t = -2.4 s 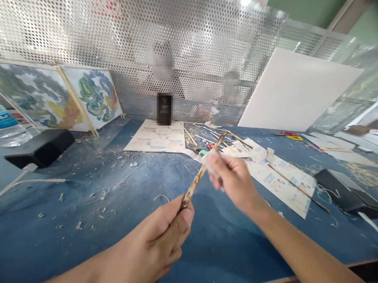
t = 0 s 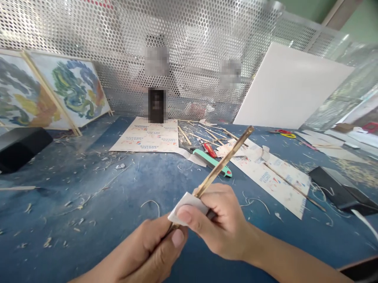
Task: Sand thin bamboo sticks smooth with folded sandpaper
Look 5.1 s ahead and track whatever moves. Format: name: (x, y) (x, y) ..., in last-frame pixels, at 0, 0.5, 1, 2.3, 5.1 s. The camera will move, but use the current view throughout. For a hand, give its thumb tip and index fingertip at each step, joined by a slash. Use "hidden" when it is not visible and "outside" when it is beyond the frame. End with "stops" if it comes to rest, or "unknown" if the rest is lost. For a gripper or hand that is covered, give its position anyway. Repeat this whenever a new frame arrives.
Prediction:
mottled bamboo stick: (213, 175) (205, 175) (199, 174) (217, 222) (171, 211)
small folded sandpaper piece: (187, 208) (227, 164) (216, 156) (182, 195) (209, 167)
right hand: (175, 216)/(207, 233) (226, 156)/(225, 187) (215, 149)/(221, 181) (185, 201)/(174, 188) (203, 160)/(200, 169)

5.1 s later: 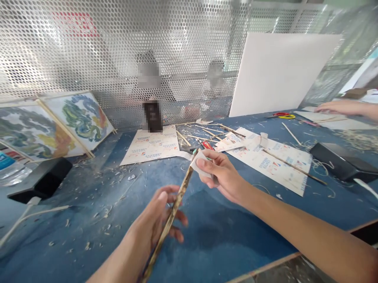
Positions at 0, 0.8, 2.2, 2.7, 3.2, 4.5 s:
mottled bamboo stick: (176, 206) (185, 188) (188, 197) (176, 203) (172, 200) (179, 199)
small folded sandpaper piece: (201, 165) (188, 190) (203, 163) (182, 198) (188, 167) (184, 187)
left hand: (178, 187)/(190, 198) (178, 195)/(177, 219) (182, 208)/(178, 239) (175, 202)/(173, 224) (171, 196)/(172, 218) (179, 203)/(175, 228)
right hand: (195, 160)/(195, 168) (181, 182)/(203, 201) (199, 152)/(213, 176) (175, 189)/(197, 211) (195, 166)/(182, 159) (181, 177)/(197, 198)

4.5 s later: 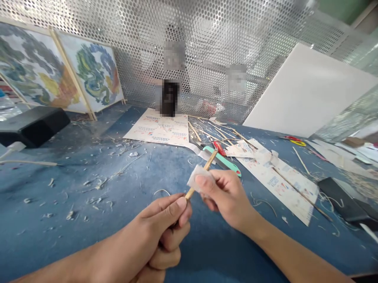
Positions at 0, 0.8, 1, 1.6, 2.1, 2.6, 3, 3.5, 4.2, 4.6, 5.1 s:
mottled bamboo stick: (191, 192) (190, 194) (195, 195) (192, 194) (196, 192) (193, 190) (196, 188) (207, 188) (202, 187) (197, 184) (193, 177)
small folded sandpaper piece: (200, 179) (194, 192) (224, 155) (221, 156) (221, 155) (199, 183) (222, 156) (244, 142) (222, 155) (195, 185) (194, 187)
left hand: (187, 195)/(179, 222) (185, 195)/(177, 225) (190, 199)/(184, 226) (191, 201)/(195, 213) (196, 203)/(199, 214) (194, 199)/(194, 211) (198, 201)/(197, 211) (197, 200)/(193, 230) (200, 202)/(181, 229) (198, 200)/(182, 223) (188, 192)/(176, 219)
right hand: (202, 168)/(211, 196) (194, 180)/(204, 207) (219, 154)/(220, 178) (219, 153)/(220, 175) (217, 157)/(223, 184) (199, 175)/(207, 198) (222, 148)/(222, 173) (243, 136)/(231, 150) (221, 155)/(226, 182) (190, 188)/(205, 215) (190, 184)/(201, 213)

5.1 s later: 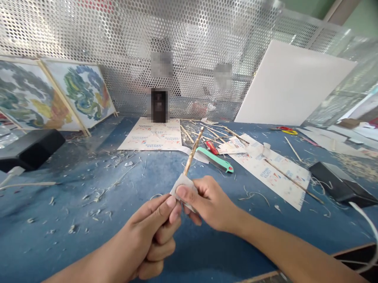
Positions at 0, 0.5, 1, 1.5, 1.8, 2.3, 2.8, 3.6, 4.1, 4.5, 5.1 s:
mottled bamboo stick: (182, 180) (188, 186) (191, 181) (191, 182) (191, 182) (195, 180) (199, 177) (202, 171) (200, 169) (195, 161) (135, 242)
small folded sandpaper piece: (183, 189) (185, 185) (191, 176) (194, 166) (208, 152) (202, 160) (208, 165) (216, 161) (219, 158) (215, 165) (193, 180)
green utility knife: (214, 159) (214, 159) (214, 159) (214, 159) (214, 159) (214, 159) (214, 159) (214, 159) (214, 159) (214, 159) (206, 152)
left hand: (178, 194)/(169, 221) (183, 203)/(177, 225) (173, 215)/(178, 210) unknown
right hand: (178, 186)/(192, 212) (182, 183)/(198, 206) (186, 172)/(200, 199) (190, 168)/(200, 194) (204, 152)/(210, 179) (195, 160)/(203, 189) (205, 159)/(205, 182) (213, 155)/(200, 161) (216, 149)/(205, 155) (213, 159)/(198, 160) (202, 156)/(200, 154)

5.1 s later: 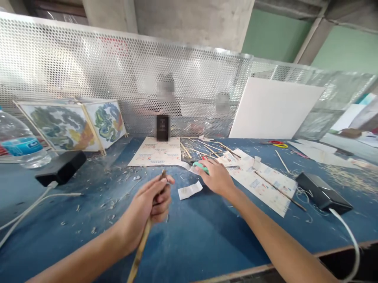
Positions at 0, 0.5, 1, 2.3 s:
mottled bamboo stick: (146, 230) (150, 221) (157, 214) (157, 223)
small folded sandpaper piece: (190, 190) (190, 190) hidden (183, 178)
green utility knife: (201, 167) (197, 164) (185, 189) (209, 169)
left hand: (167, 178)/(170, 183) (168, 185)/(171, 193) (169, 193)/(166, 213) (173, 194)/(177, 200)
right hand: (197, 170)/(197, 168) (197, 171)/(197, 160) (189, 197)/(185, 180) (183, 180)/(187, 183)

